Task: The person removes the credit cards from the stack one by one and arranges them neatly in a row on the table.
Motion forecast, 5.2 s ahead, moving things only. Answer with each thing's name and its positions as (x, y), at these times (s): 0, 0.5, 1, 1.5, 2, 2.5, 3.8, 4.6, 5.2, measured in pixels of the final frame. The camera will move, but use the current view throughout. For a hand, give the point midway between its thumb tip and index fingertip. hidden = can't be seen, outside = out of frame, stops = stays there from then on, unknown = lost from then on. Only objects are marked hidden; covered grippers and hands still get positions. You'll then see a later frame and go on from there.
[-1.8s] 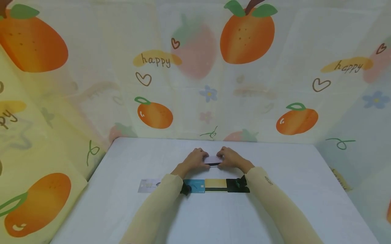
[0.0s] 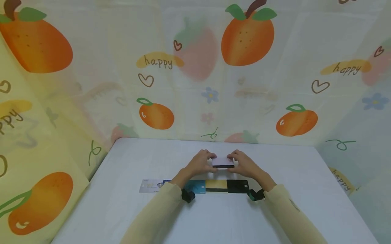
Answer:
pale lilac card with black stripe: (223, 163) (227, 164) (232, 166) (236, 170) (241, 175) (246, 179) (258, 182) (260, 186) (259, 186)
left hand: (214, 163) (218, 164) (222, 166) (226, 171) (230, 175) (235, 180) (247, 184) stops
right hand: (223, 164) (228, 165) (232, 166) (236, 170) (240, 175) (245, 180) (257, 185) (260, 188) (260, 188)

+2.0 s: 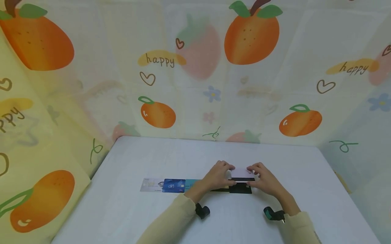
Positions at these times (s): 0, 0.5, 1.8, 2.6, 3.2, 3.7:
pale lilac card with black stripe: (243, 175) (248, 179) (260, 183) (262, 186) stops
left hand: (232, 176) (237, 180) (249, 184) stops
right hand: (242, 176) (247, 181) (259, 185) (262, 189) stops

